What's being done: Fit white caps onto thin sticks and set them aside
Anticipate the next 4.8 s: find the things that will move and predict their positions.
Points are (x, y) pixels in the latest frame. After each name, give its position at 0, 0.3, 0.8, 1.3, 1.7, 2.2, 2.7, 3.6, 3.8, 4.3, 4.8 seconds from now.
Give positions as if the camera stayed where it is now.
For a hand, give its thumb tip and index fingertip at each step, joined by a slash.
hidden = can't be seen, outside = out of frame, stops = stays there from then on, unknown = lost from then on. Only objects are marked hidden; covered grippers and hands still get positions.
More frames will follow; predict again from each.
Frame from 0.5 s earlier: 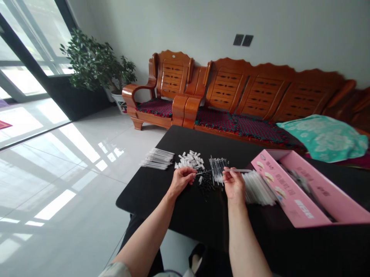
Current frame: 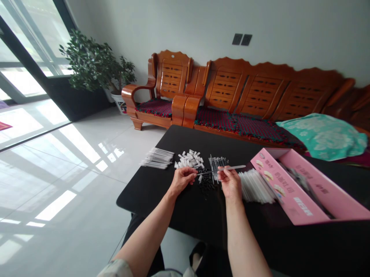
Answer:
translucent pen barrel: (232, 168) (213, 173) (228, 172) (227, 172) (225, 172) (224, 172) (218, 173) stops
small black pen tip: hidden hidden hidden hidden (203, 182) (202, 174) stops
left hand: (198, 175)/(197, 173) (202, 178)/(201, 172) (200, 180)/(201, 180) (196, 187)/(203, 186) (198, 184)/(205, 183) (202, 175)/(200, 174) stops
right hand: (224, 170)/(226, 168) (207, 177)/(207, 173) (226, 170)/(227, 169) (225, 171)/(226, 169) (224, 171)/(224, 169) (219, 172)/(219, 170) (211, 174)/(211, 172) stops

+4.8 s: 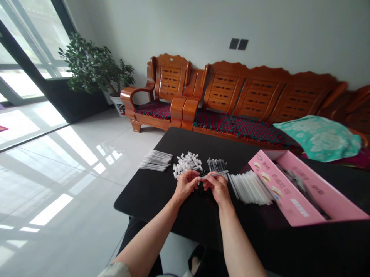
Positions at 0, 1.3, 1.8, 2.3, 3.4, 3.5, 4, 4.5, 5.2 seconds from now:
translucent pen barrel: (214, 175) (214, 174) (215, 174) (217, 174) (199, 176) (199, 176) (196, 178) stops
white pen cap: hidden hidden hidden hidden (176, 166) (177, 166) (182, 170) (183, 172) (187, 170)
left hand: (201, 177)/(200, 177) (201, 178)/(200, 177) (202, 179)/(201, 182) (199, 176)/(199, 178) (174, 166)/(175, 164) (175, 166)/(176, 164) (182, 168)/(182, 168) (185, 168)/(184, 170) (189, 168)/(189, 167)
right hand: (207, 176)/(208, 175) (207, 176)/(208, 175) (207, 176)/(208, 175) (210, 176)/(210, 176) (205, 179)/(203, 180) (204, 179)/(202, 180) (201, 181)/(201, 183) (200, 179)/(199, 183) (205, 177)/(201, 182)

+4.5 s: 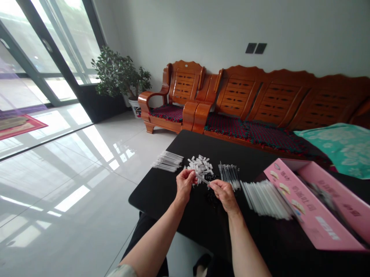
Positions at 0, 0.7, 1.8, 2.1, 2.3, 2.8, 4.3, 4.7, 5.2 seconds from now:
translucent pen barrel: (206, 182) (206, 179) (164, 166) stops
translucent pen barrel: hidden hidden hidden hidden (243, 189) (244, 188) (250, 189) (237, 180) (227, 181)
thin pen refill: hidden hidden hidden hidden hidden (221, 177) (220, 165) (203, 172) (199, 170)
left hand: (196, 171)/(195, 173) (201, 170)/(201, 170) (157, 158)/(157, 157) (181, 167)/(182, 165) (183, 168)/(184, 167) (183, 169)/(185, 168) (218, 167)/(218, 170) (206, 172)/(205, 172) (201, 171)/(200, 170)
right hand: (212, 183)/(209, 187) (216, 182)/(212, 186) (223, 179)/(217, 179) (230, 179)/(227, 179) (243, 187)/(241, 189) (247, 195)/(247, 199) (247, 192)/(247, 193) (230, 181)/(231, 180) (222, 180)/(223, 179)

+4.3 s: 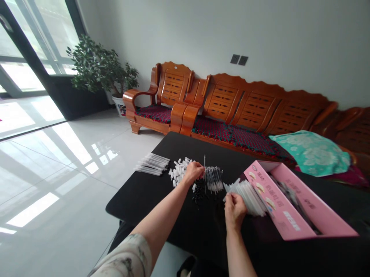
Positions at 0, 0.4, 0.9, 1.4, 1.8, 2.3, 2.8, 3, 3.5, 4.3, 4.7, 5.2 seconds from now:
translucent pen barrel: (232, 190) (220, 182) (211, 183) (215, 184) (221, 184) (220, 183) (207, 184) (224, 186) (219, 184) (214, 182) (210, 183) (210, 182)
thin pen refill: (205, 167) (188, 174) (184, 173) (190, 183) (201, 186) (202, 187) hidden hidden hidden hidden hidden hidden
small black pen tip: hidden hidden hidden hidden hidden hidden hidden hidden (196, 194) (198, 184) stops
left hand: (203, 170)/(203, 173) (191, 175)/(190, 175) (186, 174)/(186, 173) (192, 182)/(196, 183) (195, 190)/(201, 191) (195, 186)/(199, 185) (191, 176)/(198, 178) (190, 176)/(193, 179) (196, 201)/(198, 198) (195, 185)/(197, 184) stops
right hand: (228, 193)/(229, 194) (214, 183)/(215, 182) (206, 182)/(207, 181) (211, 183)/(211, 181) (222, 184)/(220, 181) (217, 184)/(216, 183) (208, 184)/(207, 183) (223, 184)/(221, 182) (219, 184)/(218, 182) (211, 184)/(210, 181) (207, 183)/(206, 182) (206, 183)/(206, 181)

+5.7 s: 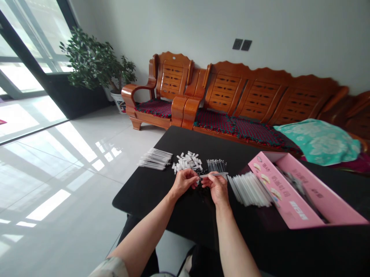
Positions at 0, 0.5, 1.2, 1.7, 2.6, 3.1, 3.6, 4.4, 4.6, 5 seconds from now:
translucent pen barrel: (214, 175) (215, 175) (214, 174) (214, 174) (214, 174) (216, 175) (215, 175) (207, 175) stops
small black pen tip: (199, 178) (199, 177) (199, 177) (198, 177) (198, 177) (202, 180) (201, 183) (197, 176) (196, 174) (195, 171)
white pen cap: hidden hidden hidden hidden hidden hidden (176, 168) (180, 170) (184, 171) (188, 173)
left hand: (201, 178)/(198, 179) (200, 176)/(198, 182) (201, 179)/(198, 177) (201, 178)/(199, 174) (200, 177)/(199, 173) (187, 166)/(189, 169) (177, 168)/(177, 170) (182, 171)/(182, 168) (185, 169)/(185, 167) (187, 171)/(187, 168)
right hand: (209, 175)/(210, 174) (210, 175)/(210, 174) (209, 175)/(210, 175) (209, 174)/(210, 174) (209, 174)/(210, 174) (211, 176)/(211, 176) (210, 177)/(210, 177) (209, 176)/(209, 164) (210, 177)/(207, 170) (214, 172)/(210, 170)

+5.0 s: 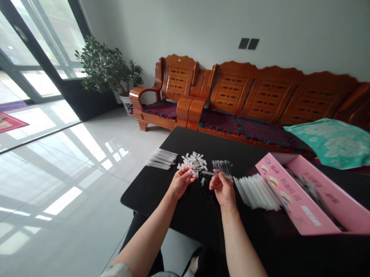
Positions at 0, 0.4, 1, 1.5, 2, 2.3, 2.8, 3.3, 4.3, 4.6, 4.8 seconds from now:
translucent pen barrel: (215, 175) (212, 177) (211, 178) (207, 179) (204, 175) (163, 168) (157, 168) (160, 167) (159, 163) stops
white pen cap: (193, 173) (194, 173) (198, 177) (199, 179) (194, 174) hidden hidden hidden hidden hidden hidden
left hand: (192, 171)/(192, 169) (193, 172)/(192, 170) (198, 176)/(198, 176) (203, 179)/(202, 178) (196, 173)/(196, 173) (153, 159)/(155, 158) (144, 163)/(143, 162) (157, 164)/(155, 159) (186, 168)/(187, 170) stops
right hand: (219, 173)/(215, 171) (215, 176)/(210, 173) (214, 175)/(210, 175) (215, 175)/(212, 176) (217, 173)/(211, 171) (218, 174)/(213, 169) (216, 174)/(211, 170) (216, 174)/(212, 170) (222, 175)/(219, 174) (239, 190)/(242, 194) (239, 191)/(242, 194)

